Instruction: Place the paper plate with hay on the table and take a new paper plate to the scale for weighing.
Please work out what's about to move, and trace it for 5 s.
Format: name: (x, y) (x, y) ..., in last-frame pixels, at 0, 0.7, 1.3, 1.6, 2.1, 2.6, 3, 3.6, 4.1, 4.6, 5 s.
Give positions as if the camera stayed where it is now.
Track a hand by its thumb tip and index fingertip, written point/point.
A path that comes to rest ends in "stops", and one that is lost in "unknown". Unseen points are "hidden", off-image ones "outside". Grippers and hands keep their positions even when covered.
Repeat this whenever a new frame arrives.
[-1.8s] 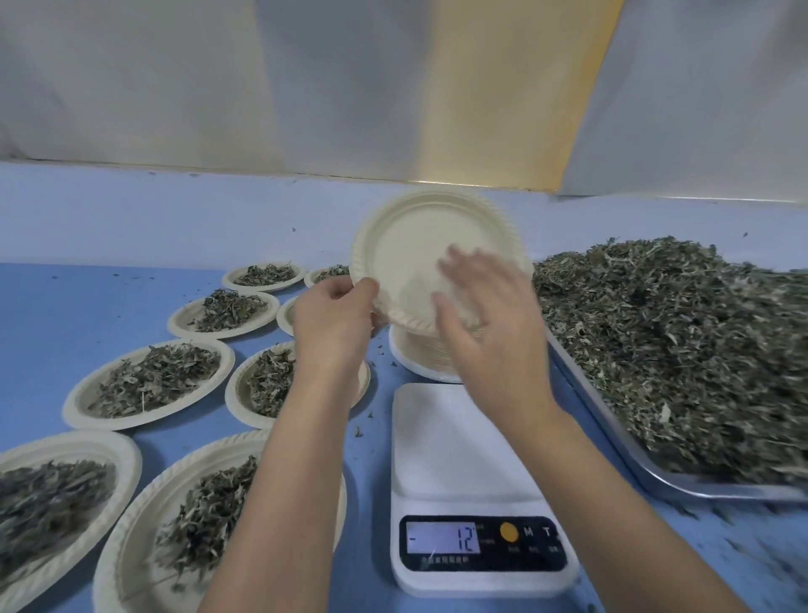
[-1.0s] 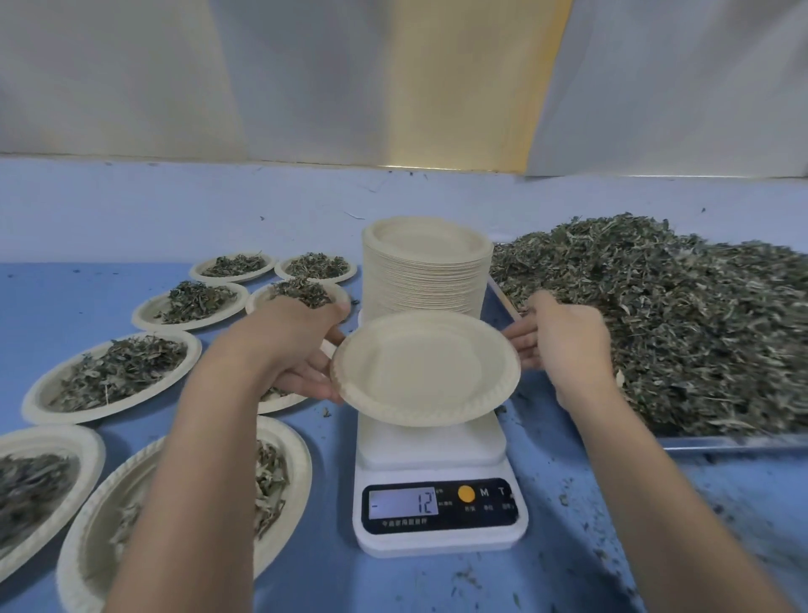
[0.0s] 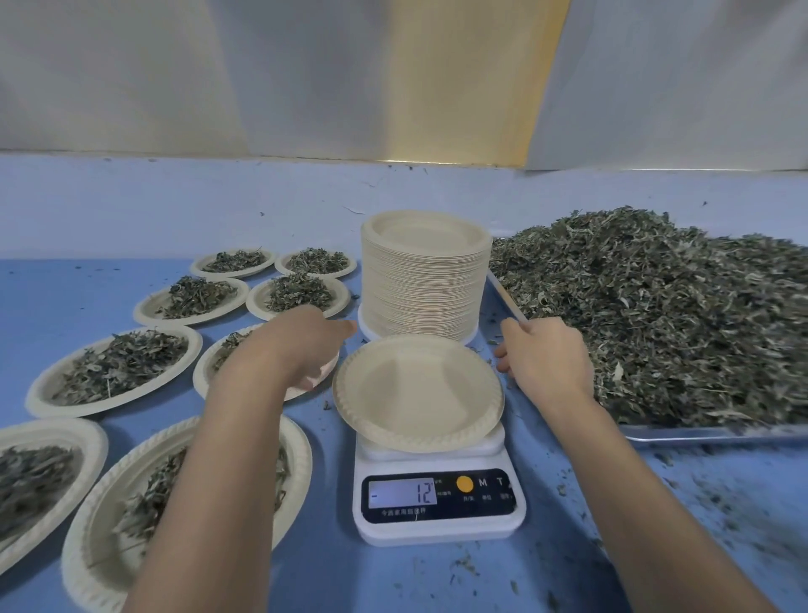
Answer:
handful of dried green leaves: hidden hidden hidden hidden hidden hidden hidden hidden (595, 312) (557, 268) (457, 280)
left hand: (350, 320)/(331, 348) (530, 296)/(542, 309) (548, 298)/(568, 313) (544, 300)/(569, 314) (540, 305)/(559, 321) (537, 306)/(555, 328) (533, 309)/(558, 327) (560, 303)/(572, 308) (569, 303)/(567, 320) (501, 267)/(538, 263) (382, 278)/(407, 264)
right hand: (514, 325)/(507, 357) (567, 377)/(608, 365) (580, 344)/(614, 321) (575, 340)/(594, 334) (564, 320)/(558, 298) (546, 337)/(545, 324) (553, 350)/(552, 339) (590, 320)/(586, 306) (629, 289)/(633, 280) (575, 255)/(571, 241) (472, 263)/(472, 250)

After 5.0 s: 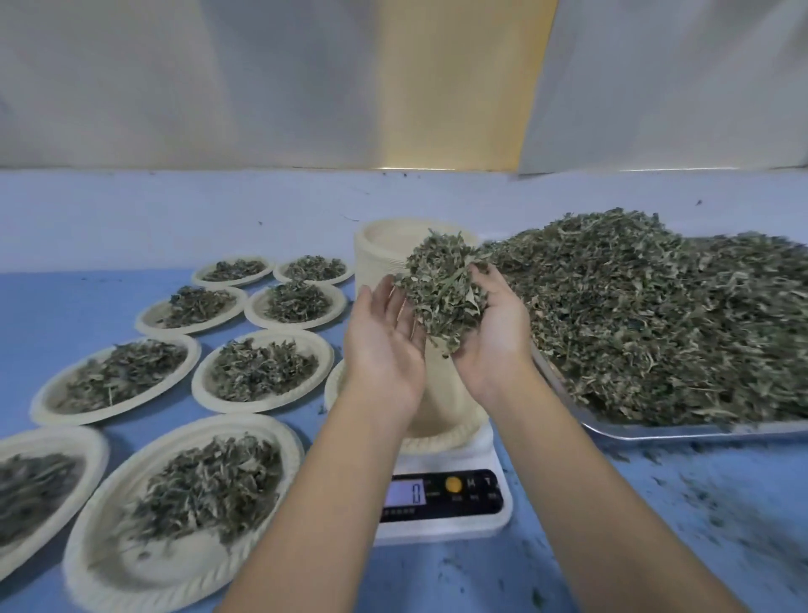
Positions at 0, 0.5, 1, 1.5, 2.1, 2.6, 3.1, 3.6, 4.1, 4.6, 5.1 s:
handful of dried green leaves: (443, 286) (405, 333) (401, 343) (406, 353) (383, 363) (391, 364) (392, 368) (397, 379) (403, 387) stops
left hand: (371, 285)/(396, 271) (378, 269)/(405, 281) (372, 300)/(389, 301) (340, 301)/(358, 298) (322, 287)/(335, 281) (344, 293)/(361, 288) (358, 306)/(370, 297) (330, 303)/(342, 293) (339, 301)/(352, 291) (374, 293)/(391, 284) (354, 296)/(369, 288)
right hand: (458, 268)/(456, 257) (405, 313)/(389, 305) (387, 326)/(394, 295) (414, 319)/(407, 303) (424, 324)/(400, 302) (382, 314)/(386, 285) (378, 335)/(374, 310) (392, 341)/(394, 336) (405, 320)/(406, 306) (373, 328)/(374, 300) (397, 307)/(402, 298)

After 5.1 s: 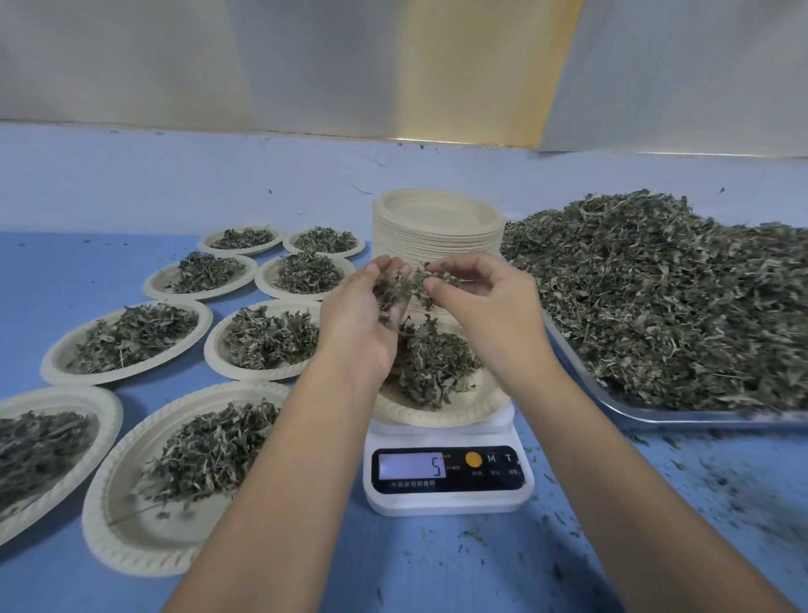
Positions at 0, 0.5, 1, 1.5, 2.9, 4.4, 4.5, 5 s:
left hand: (375, 266)/(392, 258) (362, 264)/(380, 259) (359, 267)/(379, 260) (357, 269)/(377, 262) (395, 266)/(415, 252) (400, 264)/(422, 248) (408, 266)/(433, 251) (428, 272)/(450, 257)
right hand: (423, 278)/(430, 268) (456, 265)/(461, 255) (442, 272)/(451, 263) (432, 281)/(438, 286) (443, 276)/(453, 266) (406, 295)/(408, 269) (409, 295)/(411, 271) (420, 298)/(422, 290)

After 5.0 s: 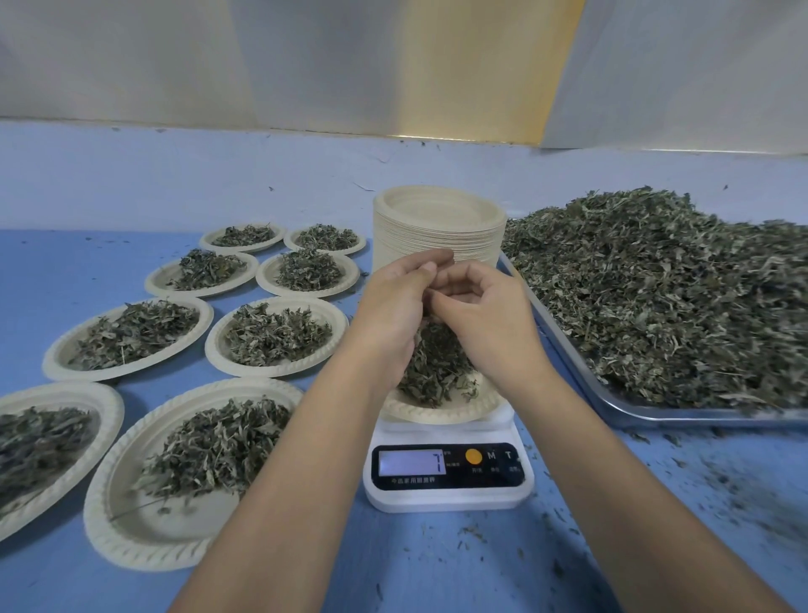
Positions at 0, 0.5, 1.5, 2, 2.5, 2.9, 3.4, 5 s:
beige paper plate: (429, 365) (429, 365) (429, 365) (429, 365) (429, 365) (429, 365) (431, 367) (158, 217)
handful of dried green leaves: (432, 360) (432, 360) (432, 360) (432, 360) (432, 360) (432, 360) (428, 356) (156, 211)
left hand: (429, 269)/(451, 254) (422, 260)/(442, 238) (629, 231)/(636, 266) (597, 236)/(596, 258) (416, 253)/(429, 234) (358, 286)/(378, 267) (354, 273)/(374, 258) (109, 225)/(116, 233)
right hand: (421, 295)/(422, 287) (457, 265)/(455, 252) unknown

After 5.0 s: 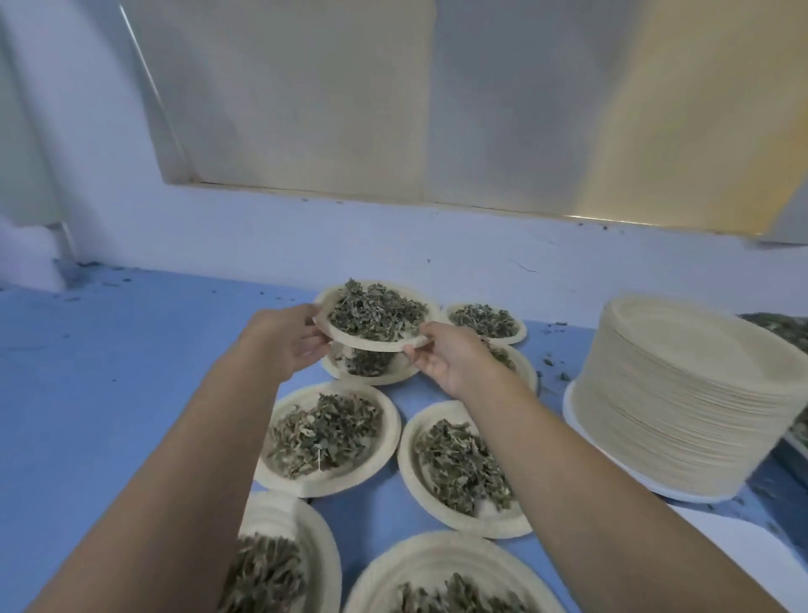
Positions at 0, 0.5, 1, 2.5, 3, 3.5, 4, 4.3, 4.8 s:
beige paper plate: (376, 317) (313, 305) (314, 310) (332, 304) stops
beige paper plate: (707, 344) (707, 344) (707, 344) (707, 344) (707, 344) (700, 339) (719, 305) (719, 346) outside
handful of dried green leaves: (376, 311) (317, 301) (316, 308) (335, 301) stops
left hand: (320, 312)/(325, 321) (290, 324)/(288, 319) (278, 310)/(282, 317) (496, 307)/(530, 302) (582, 379)/(616, 364) (606, 393)/(642, 380) (631, 400)/(663, 389) (626, 368)/(650, 405) (697, 395)/(697, 441)
right hand: (414, 333)/(413, 334) (378, 310)/(374, 316) (373, 299)/(363, 300) (597, 300)/(580, 299) (704, 360)/(684, 365) (705, 364)/(680, 366) (721, 362)/(687, 333) (694, 444)/(679, 415) outside

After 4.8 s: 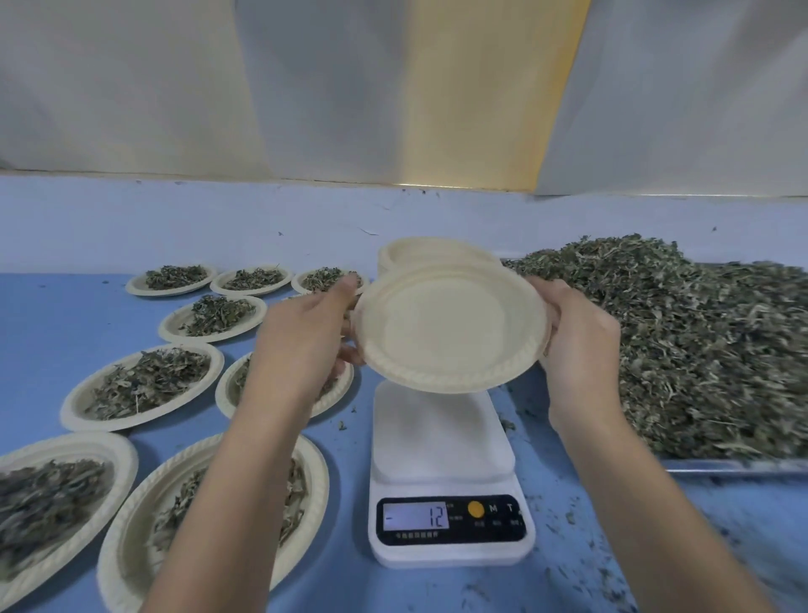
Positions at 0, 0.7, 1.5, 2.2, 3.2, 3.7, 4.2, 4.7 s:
beige paper plate: (451, 326) (434, 412) stops
left hand: (352, 276)/(365, 310) (350, 366)/(350, 395) (448, 333)/(451, 353) (541, 343)/(559, 365) (542, 331)/(576, 348) (542, 334)/(576, 352) (537, 344)/(570, 357) (566, 332)/(561, 345)
right hand: (549, 285)/(513, 282) (523, 354)/(497, 397) (600, 367)/(603, 339) (601, 359)/(610, 357) (553, 369)/(539, 341) (558, 380)/(548, 358) (578, 361)/(565, 353) (614, 320)/(615, 313)

